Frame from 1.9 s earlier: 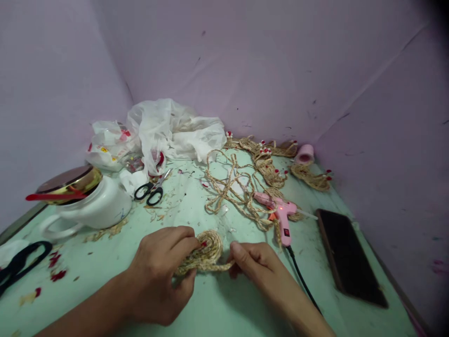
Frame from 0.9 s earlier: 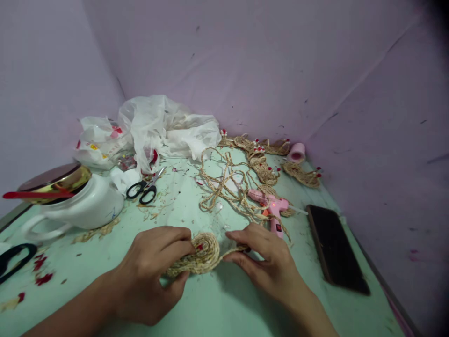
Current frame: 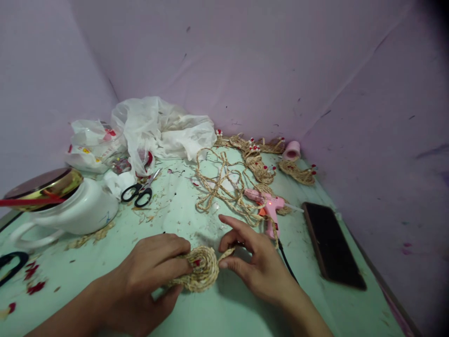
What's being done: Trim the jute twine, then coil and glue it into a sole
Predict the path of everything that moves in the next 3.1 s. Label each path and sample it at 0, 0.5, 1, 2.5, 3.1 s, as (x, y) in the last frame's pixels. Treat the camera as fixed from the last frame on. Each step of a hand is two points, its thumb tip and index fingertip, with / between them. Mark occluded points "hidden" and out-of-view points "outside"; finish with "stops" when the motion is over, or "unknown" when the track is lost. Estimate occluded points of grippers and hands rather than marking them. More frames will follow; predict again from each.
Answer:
coiled jute sole: (199, 269) (202, 276) (194, 273) (203, 278) (191, 263)
loose braided jute twine: (221, 184) (216, 191) (216, 191) (211, 203) (235, 201)
left hand: (174, 274)/(195, 272) (180, 284)/(202, 281) (174, 284)/(195, 261) (195, 295)/(199, 270) (176, 274)/(187, 257)
right hand: (220, 261)/(218, 219) (224, 270)/(206, 235) (224, 272)/(203, 244) (224, 273)/(215, 255) (250, 237)/(245, 230)

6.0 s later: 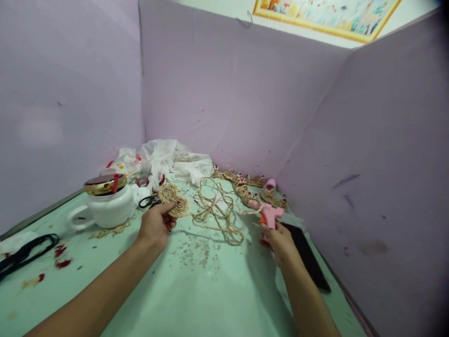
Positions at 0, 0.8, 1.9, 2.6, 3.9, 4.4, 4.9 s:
coiled jute sole: (173, 199) (195, 214) (195, 217) (199, 219) hidden (198, 216) (200, 218)
pink hot glue gun: (268, 214) (255, 212) (244, 219) (236, 221) (270, 219) (227, 221) (228, 237)
left hand: (176, 203)/(174, 204) (195, 217)/(199, 212) (196, 219)/(197, 216) (203, 223)/(202, 217) unknown
right hand: (262, 223)/(261, 222) (249, 229)/(243, 224) (217, 232)/(221, 232) (210, 234)/(216, 239) (243, 230)/(247, 232) (210, 237)/(215, 239) (220, 247)/(220, 256)

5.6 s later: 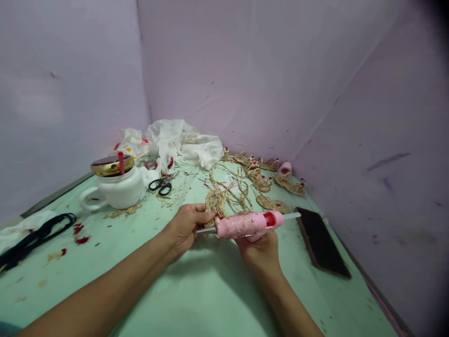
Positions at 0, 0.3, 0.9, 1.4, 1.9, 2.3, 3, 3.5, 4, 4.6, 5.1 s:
coiled jute sole: (214, 204) (215, 205) (216, 205) (209, 201) (205, 197) (205, 197) (207, 197) (208, 198) (209, 200) stops
pink hot glue gun: (250, 226) (245, 225) (239, 222) (269, 219) (257, 217) (254, 217) (256, 216) (261, 212) stops
right hand: (233, 232)/(231, 234) (232, 232)/(233, 237) (231, 234)/(229, 234) (250, 232)/(251, 228) (251, 231)/(248, 233) (249, 231)/(248, 237) (253, 230)/(259, 239) (256, 227)/(265, 237) (257, 226)/(267, 236) (256, 224)/(258, 235) (260, 221)/(251, 227)

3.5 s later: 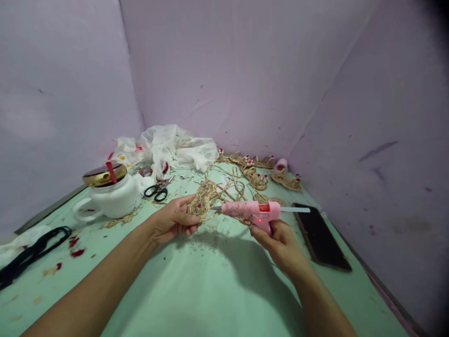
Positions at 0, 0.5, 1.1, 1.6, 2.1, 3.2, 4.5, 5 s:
coiled jute sole: (202, 201) (203, 203) (205, 204) (206, 203) (206, 203) (207, 206) (184, 182) (195, 191)
pink hot glue gun: (254, 212) (255, 210) (255, 210) (255, 209) (257, 207) (267, 202) hidden (267, 241)
left hand: (203, 221)/(209, 200) (203, 223)/(210, 200) (204, 224)/(210, 200) (204, 224)/(211, 200) (204, 225)/(211, 201) (204, 228)/(212, 203) (192, 198)/(188, 184) unknown
right hand: (251, 227)/(260, 236) (251, 226)/(262, 235) (250, 224)/(254, 235) (254, 221)/(246, 227) (254, 219)/(253, 228) (263, 209)/(262, 217) unknown

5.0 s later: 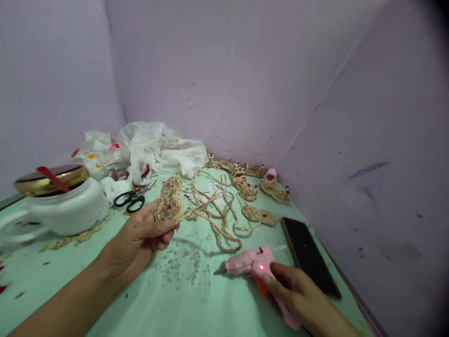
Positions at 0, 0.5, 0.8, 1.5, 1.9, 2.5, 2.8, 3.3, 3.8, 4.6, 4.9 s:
coiled jute sole: (173, 207) (188, 223) (194, 235) (193, 241) (190, 239) (191, 246) (190, 249) (190, 253) (191, 255) (187, 262) (183, 264)
pink hot glue gun: (255, 268) (267, 269) stops
loose braided jute twine: (214, 209) (214, 209) (218, 208) (221, 222) (217, 222) (206, 210) (206, 207) stops
right hand: (257, 272)/(273, 295) (216, 235)/(206, 233) (214, 241)/(217, 268) (207, 275)/(209, 318) (204, 288)/(213, 293) (207, 262)/(215, 264) (211, 253)/(210, 256) (209, 252)/(216, 253) (209, 253)/(225, 215) (205, 262)/(211, 229) (205, 263)/(212, 233)

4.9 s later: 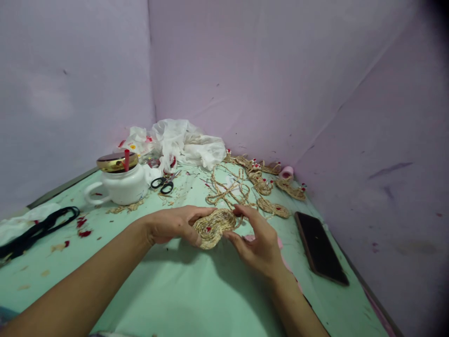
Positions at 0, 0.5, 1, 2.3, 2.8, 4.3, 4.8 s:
coiled jute sole: (214, 227) (212, 228) (209, 220) (211, 227) (208, 225) (206, 258) (206, 258)
loose braided jute twine: (229, 187) (230, 188) (231, 188) (232, 193) (231, 194) (228, 199) (229, 200)
left hand: (204, 246)/(230, 218) (194, 240)/(227, 212) (216, 227)/(222, 211) (222, 218)/(220, 222) (215, 217)/(214, 217) (202, 277)/(201, 258) (201, 271)/(199, 257)
right hand: (230, 231)/(236, 208) (224, 235)/(230, 213) (236, 225)/(236, 210) (229, 236)/(236, 254) (227, 230)/(227, 234) (213, 270)/(223, 289) (215, 268)/(220, 267)

